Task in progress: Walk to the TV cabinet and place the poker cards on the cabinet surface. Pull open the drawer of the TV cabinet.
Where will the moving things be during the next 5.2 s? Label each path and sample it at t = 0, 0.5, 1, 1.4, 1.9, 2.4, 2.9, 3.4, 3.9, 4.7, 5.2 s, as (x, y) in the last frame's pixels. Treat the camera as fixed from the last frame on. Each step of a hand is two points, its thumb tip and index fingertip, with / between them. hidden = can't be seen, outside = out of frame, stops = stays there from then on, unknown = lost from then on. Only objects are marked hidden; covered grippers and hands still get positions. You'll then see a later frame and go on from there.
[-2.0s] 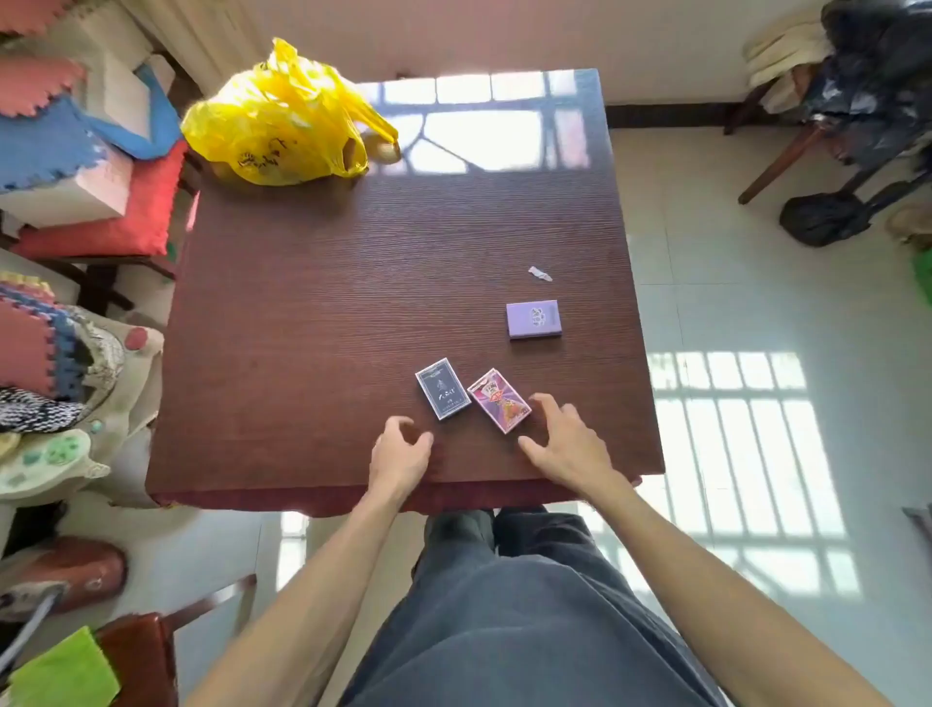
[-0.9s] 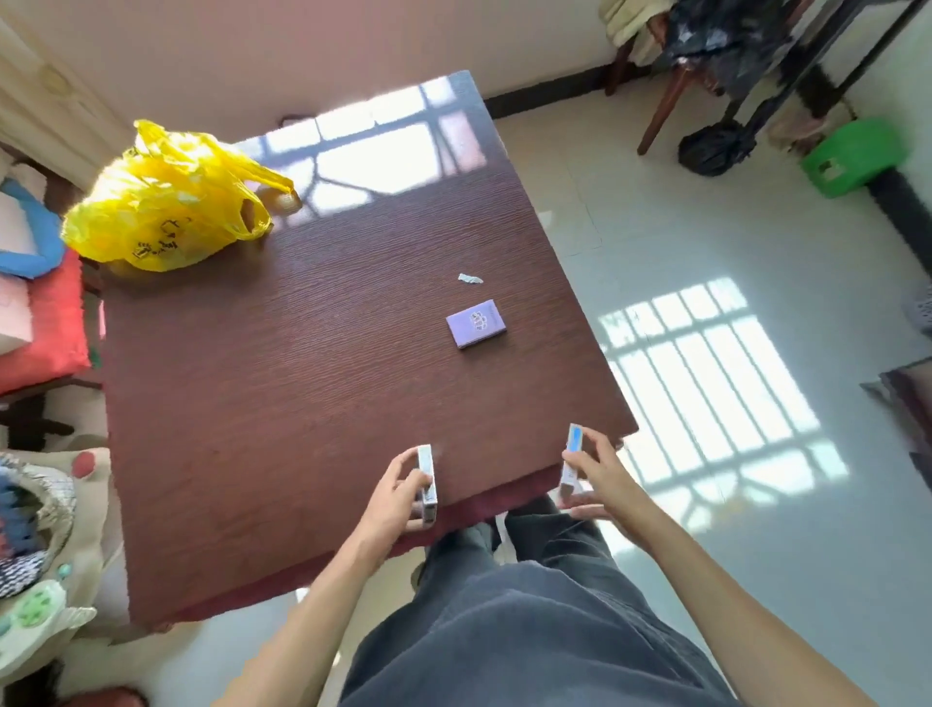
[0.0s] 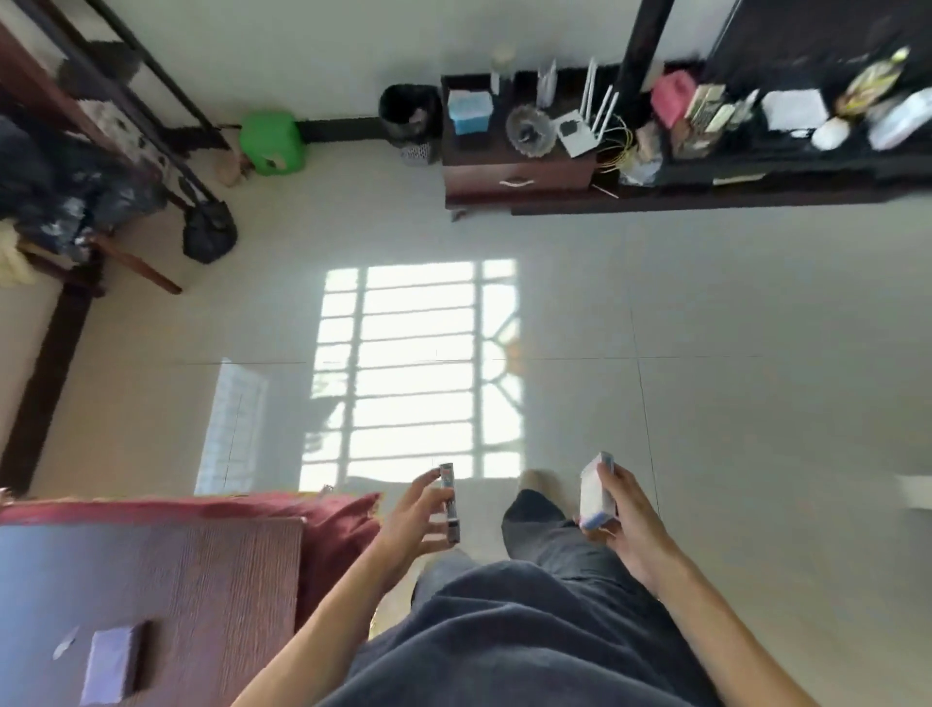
dark blue card box: (449, 501) (472, 363) (464, 222) (491, 142) (462, 91) (461, 57) (470, 127) (464, 148) stops
pink illustrated card box: (596, 491) (609, 346) (585, 230) (596, 142) (566, 82) (527, 60) (504, 129) (485, 145) stops
left hand: (449, 491)/(451, 475) (474, 356)/(473, 342) (460, 216)/(465, 206) (488, 134)/(493, 130) (460, 84)/(461, 82) (466, 45)/(456, 57) (477, 121)/(464, 123) (469, 146)/(458, 140) (475, 146)/(463, 140) (451, 162)/(452, 173) (464, 176)/(445, 167)
right hand: (596, 469)/(591, 468) (615, 319)/(609, 334) (595, 200)/(582, 232) (602, 116)/(586, 147) (574, 66)/(559, 88) (530, 45)/(528, 58) (500, 122)/(503, 123) (480, 145)/(483, 135) (476, 149)/(482, 137) (516, 195)/(518, 186) (514, 199)/(518, 193)

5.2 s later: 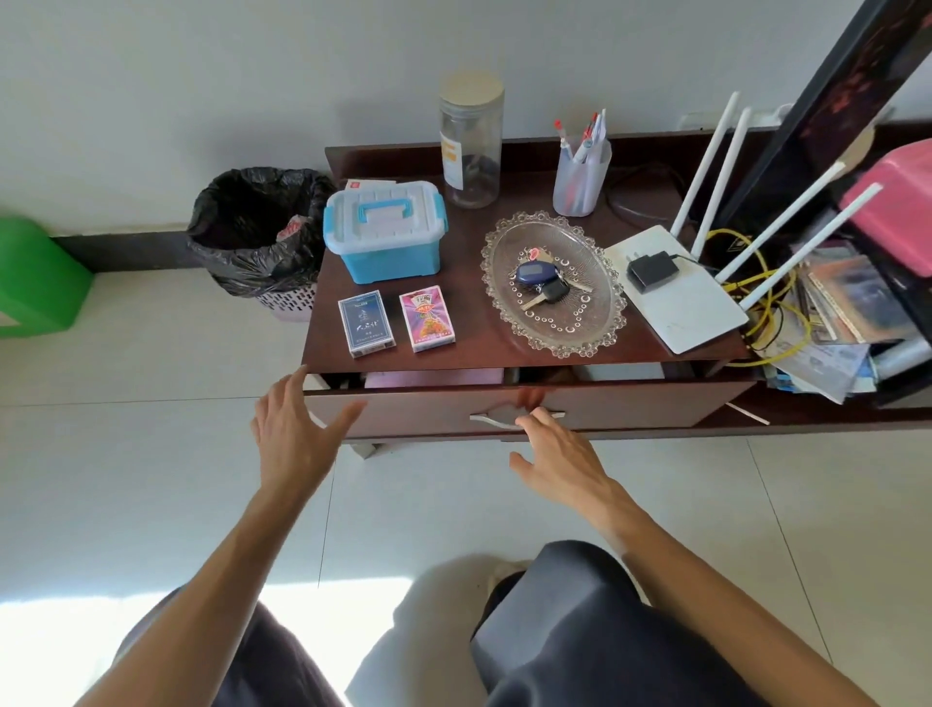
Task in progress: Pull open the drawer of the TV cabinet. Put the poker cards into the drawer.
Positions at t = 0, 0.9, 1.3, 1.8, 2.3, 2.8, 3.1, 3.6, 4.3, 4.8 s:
dark blue card box: (366, 324) (366, 324) (366, 324) (366, 324) (367, 322) (375, 319) (360, 324) (413, 440) (426, 455) (430, 458)
pink illustrated card box: (427, 318) (427, 318) (427, 318) (427, 318) (427, 318) (413, 314) (413, 323) (604, 439) (635, 456) (641, 455)
dark wooden drawer with metal handle: (520, 410) (527, 470) (538, 517) (542, 531) (508, 525) stops
left hand: (358, 405)/(305, 375) (392, 469)/(367, 453) (386, 531)/(363, 510) (393, 547)/(358, 536) (380, 343)/(351, 303) (391, 312)/(360, 294) (376, 310)/(352, 298) (431, 442)/(403, 410) (444, 456)/(423, 417) (452, 460)/(428, 415)
right hand: (514, 455)/(521, 426) (627, 463)/(648, 450) (639, 517)/(656, 502) (645, 536)/(656, 516) (449, 351)/(449, 314) (404, 360)/(413, 294) (411, 363)/(407, 303) (602, 477)/(592, 417) (664, 460)/(611, 456) (577, 432)/(577, 415)

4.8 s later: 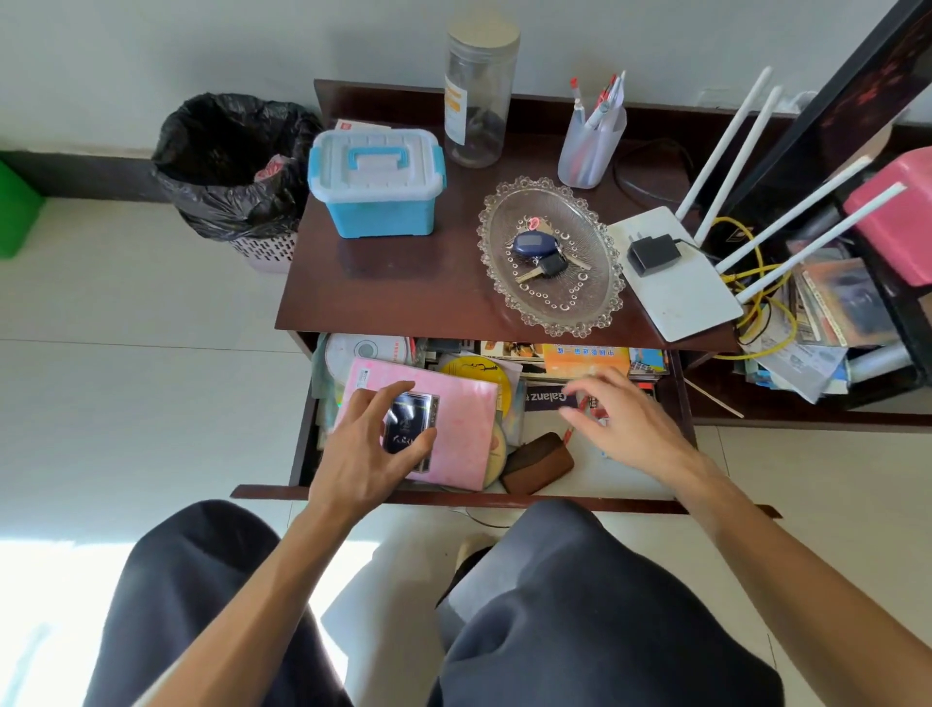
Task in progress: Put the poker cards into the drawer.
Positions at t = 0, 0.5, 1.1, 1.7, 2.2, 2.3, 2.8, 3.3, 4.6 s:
dark blue card box: (409, 429) (427, 415) (436, 444) (614, 470) (632, 476) (632, 478) (637, 481) (643, 485) hidden
left hand: (433, 433)/(410, 384) (432, 428)/(407, 384) (421, 425)/(423, 424) (423, 425)/(426, 422) (434, 450)/(408, 480) (442, 469)/(418, 487) (446, 480)/(416, 494) (394, 511)/(399, 503) (304, 484)/(333, 502)
right hand: (562, 413)/(563, 395) (443, 397)/(433, 380) (450, 467)/(423, 416) (622, 483)/(596, 462) (643, 487)/(608, 467) (633, 485)/(609, 471) (615, 485)/(610, 480) (656, 500)/(663, 479) (590, 469)/(604, 438)

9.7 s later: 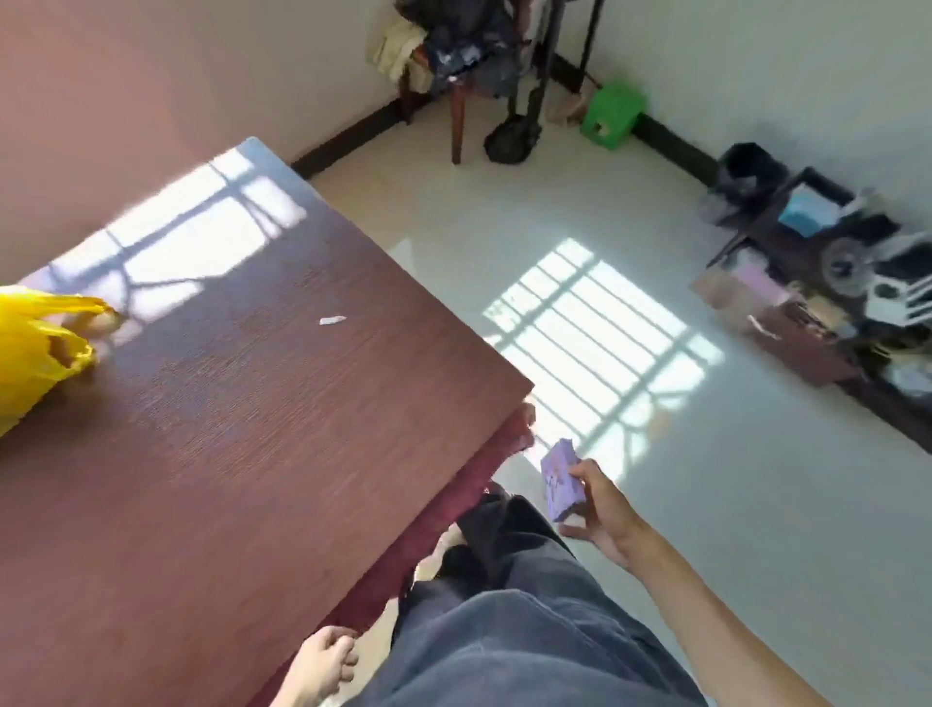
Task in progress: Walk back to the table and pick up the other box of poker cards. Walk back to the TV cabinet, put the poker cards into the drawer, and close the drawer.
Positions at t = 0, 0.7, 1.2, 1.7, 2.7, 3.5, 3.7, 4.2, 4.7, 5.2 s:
lavender card box: (561, 480) outside outside outside outside outside (929, 303) (864, 322) (854, 330) (859, 330)
left hand: (343, 653)/(354, 660) (598, 521)/(602, 530) unknown
right hand: (566, 475)/(552, 484) outside/(771, 700) outside outside outside (927, 321)/(925, 328) (885, 331)/(889, 333) (825, 352)/(829, 336) (826, 359)/(817, 349) (823, 355)/(817, 350)

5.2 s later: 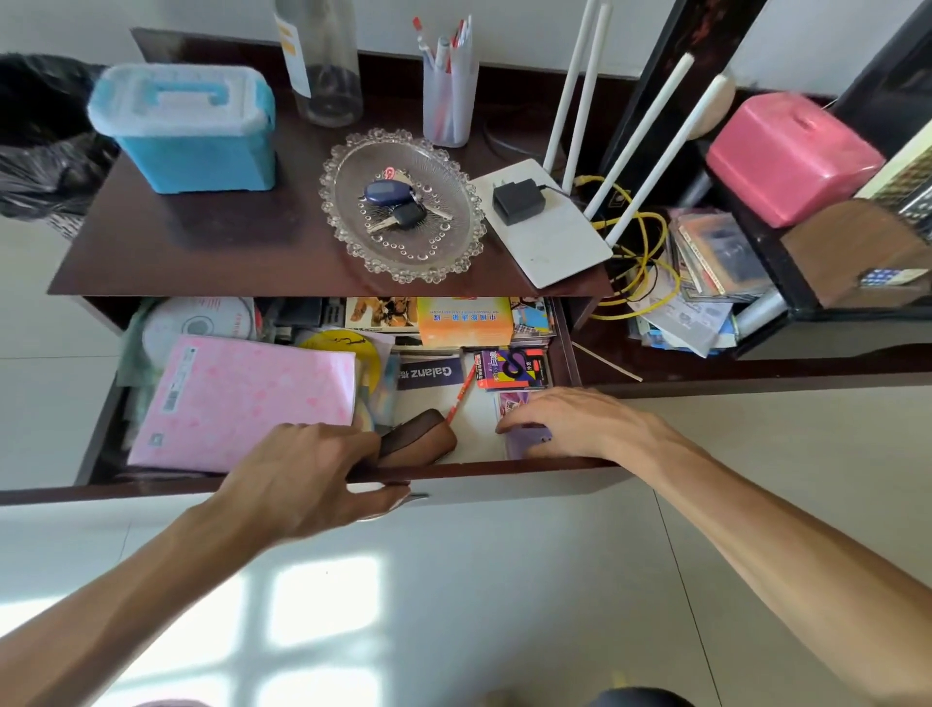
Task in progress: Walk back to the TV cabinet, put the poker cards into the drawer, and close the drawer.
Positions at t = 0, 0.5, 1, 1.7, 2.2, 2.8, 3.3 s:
lavender card box: (530, 442) (494, 417) (494, 417) (494, 417) (494, 417) hidden hidden
dark wooden drawer with metal handle: (371, 484) (371, 484) (371, 484) (360, 476) (363, 438) (363, 395) (365, 350)
left hand: (405, 497)/(352, 479) (298, 493)/(298, 479) (116, 544)/(100, 519) (143, 495)/(113, 498) (154, 444)/(149, 453) (169, 384)/(169, 402) (181, 330)/(192, 356)
right hand: (521, 444)/(499, 429) (518, 430)/(496, 399) (568, 491)/(578, 492) (565, 466)/(575, 456) (567, 418)/(570, 418) (557, 369)/(556, 384) (544, 327)/(544, 350)

